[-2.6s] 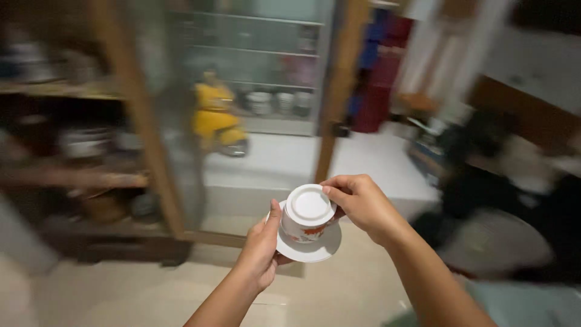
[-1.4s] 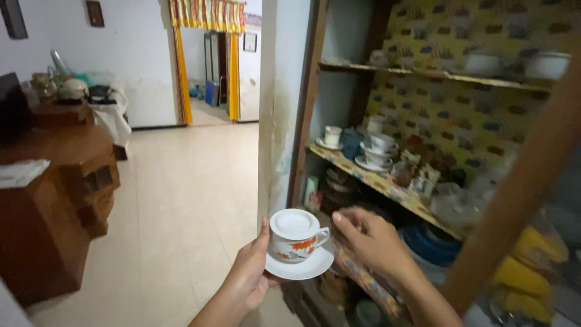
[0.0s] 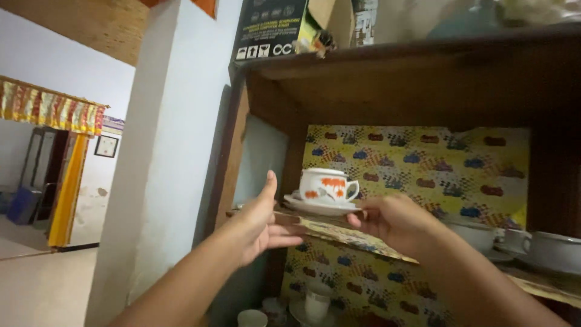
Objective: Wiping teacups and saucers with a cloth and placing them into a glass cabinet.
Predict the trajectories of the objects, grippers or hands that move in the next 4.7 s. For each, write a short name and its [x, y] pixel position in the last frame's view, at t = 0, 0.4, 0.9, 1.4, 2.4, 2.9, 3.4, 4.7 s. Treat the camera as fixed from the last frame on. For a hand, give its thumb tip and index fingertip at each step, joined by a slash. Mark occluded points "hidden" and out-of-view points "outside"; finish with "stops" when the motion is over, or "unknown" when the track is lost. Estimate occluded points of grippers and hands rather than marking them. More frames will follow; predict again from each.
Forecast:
orange-flowered teacup with lid and saucer: [323, 192] [335, 195] [341, 205] [333, 200] [321, 193] [319, 188] [319, 188] hidden
left hand: [269, 175]/[277, 202] [283, 191]/[288, 179] [317, 206]/[315, 183] [298, 195]/[298, 180] [289, 191]/[292, 186] [289, 182]/[294, 168] [422, 209]/[432, 181] unknown
right hand: [357, 206]/[348, 214] [357, 202]/[354, 208] [356, 205]/[354, 208] [361, 215]/[364, 216] [341, 203]/[344, 202] [349, 195]/[353, 199] [499, 220]/[526, 204] unknown

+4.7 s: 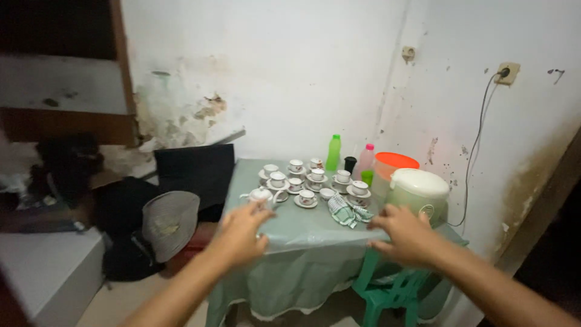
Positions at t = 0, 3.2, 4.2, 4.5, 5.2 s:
green and white checked cloth: [346, 211] [328, 204] [315, 175] [305, 164] [308, 196]
small white teacup lid: [307, 193] [311, 158] [313, 136] [316, 136] [301, 156]
left hand: [262, 240]/[274, 216] [289, 179]/[300, 176] [284, 164]/[296, 165] [292, 166]/[302, 168] [280, 197]/[284, 202]
right hand: [369, 247]/[371, 232] [337, 210]/[335, 211] [319, 178]/[312, 172] [309, 170]/[301, 165] [307, 193]/[305, 190]

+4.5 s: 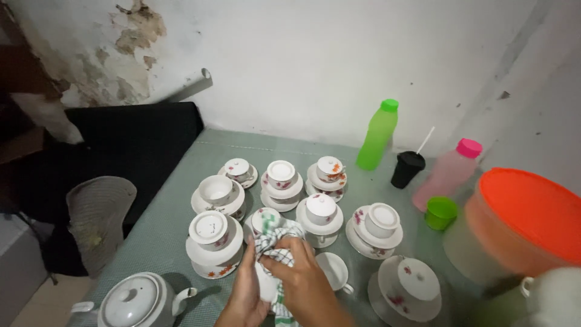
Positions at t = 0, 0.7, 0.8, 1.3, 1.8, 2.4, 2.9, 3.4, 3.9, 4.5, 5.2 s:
green and white checked cloth: [277, 254] [284, 313] [283, 319] [288, 307] [262, 311] [261, 294] [278, 305] [316, 277] [270, 272] [313, 284] [312, 273]
small white teacup lid: [265, 280] [234, 295] [231, 296] [225, 309] [217, 326] stops
white floral teacup: [274, 284] [274, 284] [276, 277] [275, 266] [251, 268] [253, 275] [257, 280] [239, 267] [251, 270] [260, 268] [283, 308]
left hand: [253, 239]/[282, 239] [233, 279]/[241, 289] [244, 288]/[244, 283] outside/[250, 287] [237, 262]/[258, 258] [247, 262]/[271, 261] [275, 281]/[267, 254] [224, 255]/[241, 251] [251, 254]/[270, 258] [278, 273]/[261, 235] outside/[285, 279]
right hand: [284, 277]/[263, 259] [285, 300]/[287, 282] [281, 305]/[279, 284] [286, 289]/[288, 279] [264, 296]/[263, 283] [268, 318]/[260, 292] [279, 309]/[263, 290] [330, 283]/[322, 273] [269, 305]/[264, 285] [323, 270]/[318, 259] [305, 264]/[311, 263]

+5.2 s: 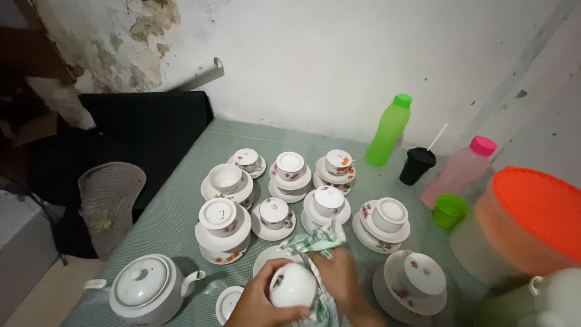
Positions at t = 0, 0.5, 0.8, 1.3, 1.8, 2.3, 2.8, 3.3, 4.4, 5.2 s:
green and white checked cloth: [320, 259] [319, 279] [322, 282] [326, 283] [332, 261] [322, 225] [361, 266] [379, 267] [342, 254] [342, 247]
white floral teacup: [293, 287] [300, 288] [318, 309] stops
white saucer with orange flowers: [277, 263] [277, 263] [277, 263] [273, 259] [270, 254] [296, 247] [403, 271] [431, 286] [419, 264] [402, 276]
left hand: [304, 317]/[294, 263] [280, 268]/[303, 290] [267, 269]/[258, 261] [252, 271]/[249, 268] [257, 259]/[252, 257] [281, 249]/[280, 237] [347, 259]/[351, 253] [346, 265]/[350, 252] [321, 258]/[328, 245] [327, 258]/[332, 241]
right hand: [312, 250]/[318, 250] [315, 281]/[322, 261] [330, 325]/[330, 302] [326, 301]/[327, 280] [335, 240]/[337, 260] [315, 242]/[324, 222] [369, 290]/[357, 263] [385, 298]/[380, 281] [341, 266]/[341, 249] [347, 271]/[341, 247]

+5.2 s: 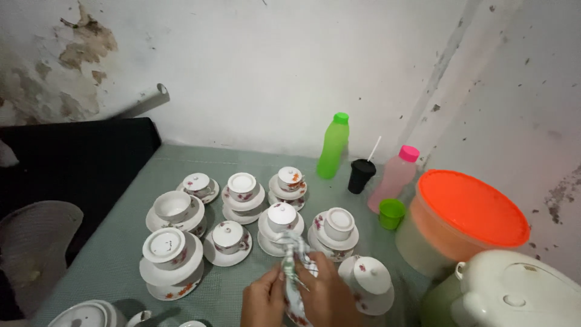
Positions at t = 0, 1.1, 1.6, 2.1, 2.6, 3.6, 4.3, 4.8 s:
green and white checked cloth: [296, 263] [272, 286] [279, 259] [293, 297] [303, 324] [311, 305] [313, 291] [292, 314]
white floral teacup: outside outside outside outside outside [286, 300] [274, 289] [291, 277]
white saucer with orange flowers: [298, 298] [282, 261] [290, 273] [264, 283] [231, 303] [247, 309] [239, 307] [239, 307]
left hand: [283, 276]/[287, 259] [254, 261]/[255, 250] [259, 259]/[260, 249] [238, 273]/[238, 263] [205, 293]/[203, 286] [234, 298]/[222, 290] [257, 266]/[280, 280] [292, 263]/[289, 274]
right hand: [303, 287]/[295, 264] [287, 315]/[275, 305] [298, 277]/[283, 253] unknown

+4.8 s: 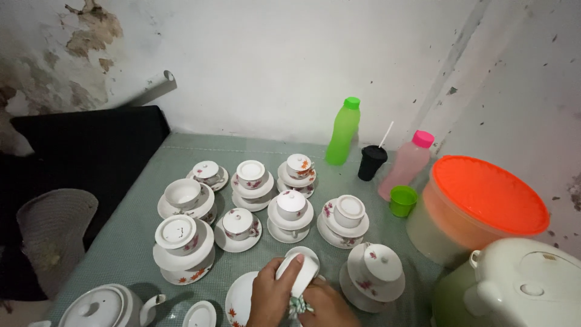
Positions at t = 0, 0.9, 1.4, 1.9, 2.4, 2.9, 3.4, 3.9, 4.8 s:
green and white checked cloth: [299, 308] [317, 272] [322, 280] [327, 287] [332, 294] [300, 313] [324, 305] [324, 305] hidden
small white teacup lid: [200, 316] [200, 316] [200, 316] [200, 316] [200, 316] [200, 316] [201, 320] [202, 324] [257, 287]
white floral teacup: [298, 272] [300, 271] [311, 261] [300, 262] [287, 262] [264, 287] [261, 292] [259, 299] [262, 300]
left hand: [298, 258]/[295, 268] [297, 254]/[311, 255] [308, 260]/[312, 278] [309, 286]/[290, 255] [304, 289]/[279, 255] [259, 272]/[257, 299] [218, 294]/[211, 300] outside/[199, 304] [275, 313]/[240, 271]
right hand: [304, 314]/[295, 293] [321, 276]/[326, 256] unknown

